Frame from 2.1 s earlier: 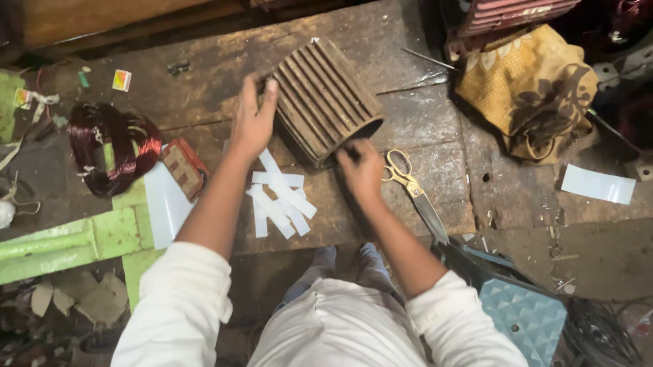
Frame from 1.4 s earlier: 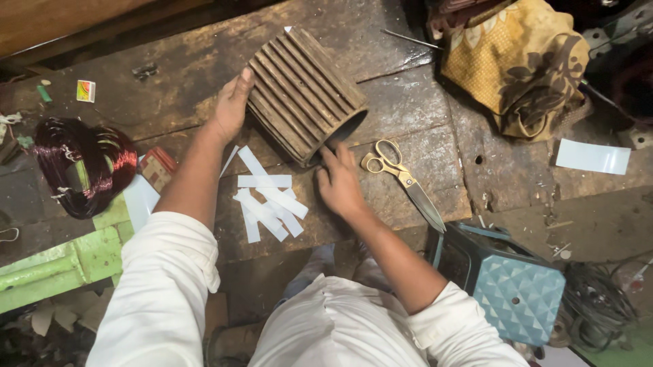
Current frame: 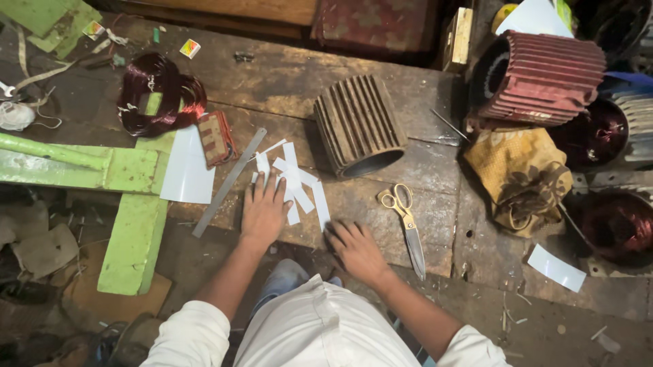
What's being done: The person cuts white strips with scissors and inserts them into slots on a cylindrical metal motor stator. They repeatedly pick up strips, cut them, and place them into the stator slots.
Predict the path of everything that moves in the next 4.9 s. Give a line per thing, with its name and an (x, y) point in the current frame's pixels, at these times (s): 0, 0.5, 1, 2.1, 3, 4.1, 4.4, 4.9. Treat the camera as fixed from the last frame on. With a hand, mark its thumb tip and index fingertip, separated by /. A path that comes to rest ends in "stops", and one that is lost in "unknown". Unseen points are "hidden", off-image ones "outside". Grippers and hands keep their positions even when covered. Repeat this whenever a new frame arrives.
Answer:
white insulation strip: (321, 206) (324, 213) (329, 203) (316, 214) (320, 241) (333, 234) (338, 235) (362, 236)
left hand: (294, 201)/(285, 174) (315, 249)/(324, 231) (328, 206)/(324, 187) (307, 215)/(308, 205) (318, 224)/(319, 216) (323, 235)/(324, 229) (333, 235)/(337, 227) (354, 233)/(351, 222)
right hand: (329, 256)/(328, 231) (339, 224)/(339, 215) (331, 202)/(331, 190) (323, 220)/(327, 212) (340, 229)/(344, 220) (344, 241)/(347, 236) (346, 243)/(350, 232) (373, 237)/(376, 230)

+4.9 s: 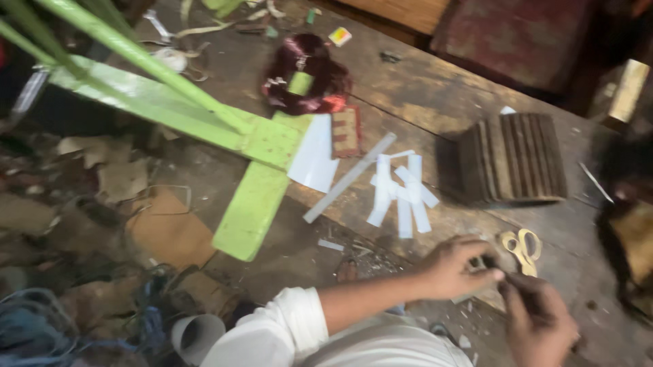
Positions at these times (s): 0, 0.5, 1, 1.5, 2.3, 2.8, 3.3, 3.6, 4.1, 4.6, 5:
gold-handled scissors: (524, 257) (524, 257) (520, 289) (508, 270) (555, 294) (537, 277) (509, 271) (517, 290) (543, 269) stops
white insulation strip: (498, 280) (514, 283) (469, 240) (471, 241) (524, 264) (473, 227) (474, 241) (472, 240) (510, 261) (493, 222) (492, 219)
left hand: (497, 276)/(491, 263) (510, 280)/(514, 273) (480, 276)/(492, 263) (475, 281)/(488, 264) (514, 294)/(505, 275) (505, 261)/(506, 258) (474, 280)/(493, 262) (478, 278)/(488, 267) (503, 250)/(512, 247) (459, 223)/(456, 211) (421, 223)/(417, 212)
right hand: (506, 283)/(512, 277) (514, 285)/(517, 283) (499, 267)/(520, 258) (501, 271)/(503, 257) (521, 272)/(528, 270) (530, 266)/(544, 268) (501, 263)/(508, 261) (507, 267)/(513, 257) (497, 273)/(532, 255) (489, 228)/(500, 221) (492, 202)/(502, 197)

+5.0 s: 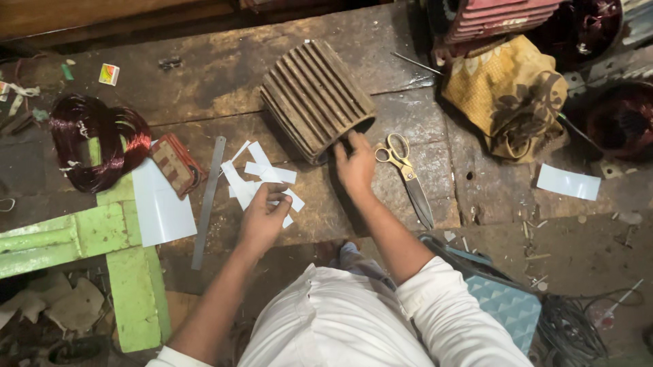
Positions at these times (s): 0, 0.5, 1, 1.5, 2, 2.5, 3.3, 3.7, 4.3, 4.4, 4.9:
brown ribbed motor stator: (317, 101) (317, 101) (317, 101) (318, 102) (335, 107) (338, 106) (330, 103) (308, 107) stops
white insulation strip: hidden hidden hidden hidden hidden hidden hidden (316, 195) (373, 236) (377, 239) (380, 255)
left hand: (289, 200)/(284, 190) (285, 200)/(279, 191) (276, 124)/(242, 113) (280, 90)/(252, 86) (323, 183)/(312, 160) (313, 189)/(301, 166) (295, 195)/(299, 181) (310, 198)/(305, 185) (368, 225)/(366, 217) (370, 226)/(369, 218) (384, 230)/(376, 222)
right hand: (336, 140)/(342, 129) (337, 156)/(345, 146) (336, 149)/(345, 145) (341, 140)/(348, 129) (361, 52)/(353, 65) (365, 58)/(354, 69) (346, 165)/(358, 157) (331, 202)/(331, 184) (391, 241)/(389, 227) (398, 246)/(399, 233) (397, 230)/(398, 223)

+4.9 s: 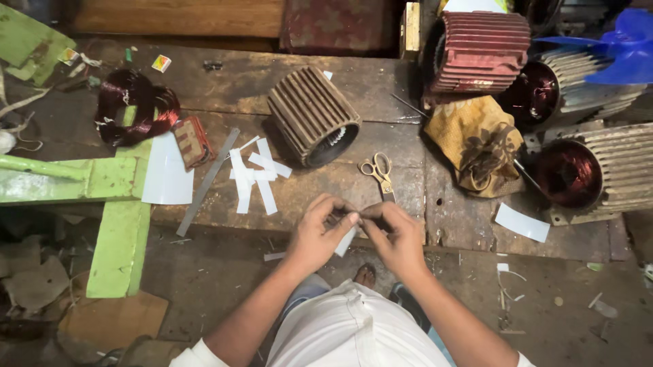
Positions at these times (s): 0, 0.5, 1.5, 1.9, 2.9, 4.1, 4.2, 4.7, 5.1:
gold-handled scissors: (384, 181) (384, 181) (384, 181) (384, 181) (384, 181) (377, 204) (375, 185) (389, 197) (393, 192)
white insulation strip: (346, 240) (331, 220) (316, 223) (312, 216) (358, 199) (328, 183) (326, 180) (349, 180) (354, 211)
left hand: (354, 218)/(349, 212) (323, 219)/(322, 203) (309, 219)/(307, 208) (308, 215)/(310, 207) (349, 195)/(348, 187) (349, 214)/(350, 209) (351, 209)/(355, 202) (350, 212)/(360, 207) (352, 183)/(353, 180)
right hand: (364, 220)/(366, 215) (337, 222)/(342, 217) (326, 221)/(332, 215) (317, 227)/(319, 217) (360, 201)/(365, 199) (368, 201)/(367, 186) (370, 192)/(380, 184) (368, 183)/(369, 184) (365, 188)/(368, 188)

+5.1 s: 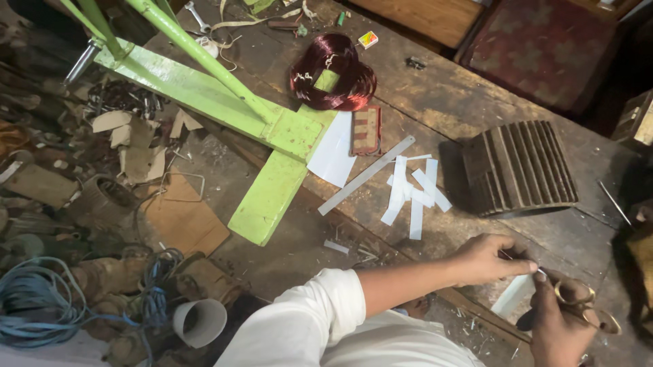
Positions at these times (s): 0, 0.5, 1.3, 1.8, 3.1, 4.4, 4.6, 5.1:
brown ribbed motor stator: (518, 168) (518, 168) (518, 168) (518, 168) (518, 168) (507, 178) (513, 183) (529, 193)
gold-handled scissors: (571, 300) (527, 288) (512, 301) (547, 267) (544, 287) stops
white insulation strip: (513, 294) (471, 244) (472, 253) hidden (500, 222) hidden hidden hidden
left hand: (536, 270)/(527, 261) (490, 282)/(490, 280) (473, 294)/(487, 281) (493, 261)/(505, 256) (431, 227)/(429, 218) (475, 176)/(455, 148) (463, 221)/(448, 193) (465, 205)/(459, 198)
right hand: (539, 278)/(541, 279) (516, 278)/(533, 276) (511, 287)/(514, 271) (518, 275)/(546, 269) (499, 216)/(508, 218) (542, 225)/(519, 219) (588, 203)/(544, 193) (607, 178)/(564, 171)

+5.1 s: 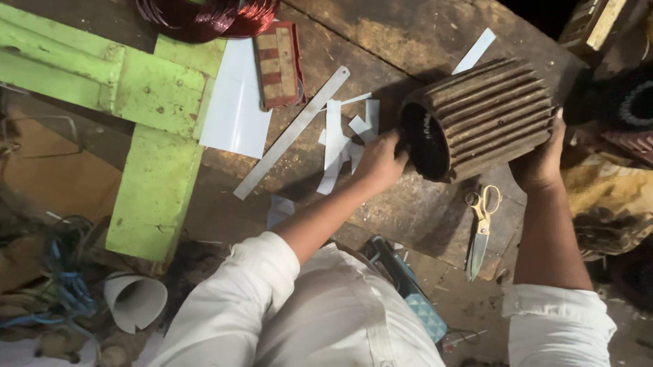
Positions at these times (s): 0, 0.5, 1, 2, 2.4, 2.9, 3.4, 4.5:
white insulation strip: hidden hidden hidden (412, 214) (410, 230) (373, 254) (382, 284) (444, 291)
left hand: (410, 144)/(403, 134) (415, 139)/(417, 128) (416, 142)/(421, 122) (399, 209)/(413, 178) (398, 223)/(402, 214) (388, 227)/(391, 216) (397, 261)/(393, 246) (439, 276)/(443, 267)
right hand: (565, 107)/(518, 94) (564, 109)/(518, 96) (549, 144)/(512, 121) (435, 234)/(450, 218) (419, 251)/(426, 239) (402, 237)/(407, 231) (402, 265)/(407, 257) (464, 305)/(469, 294)

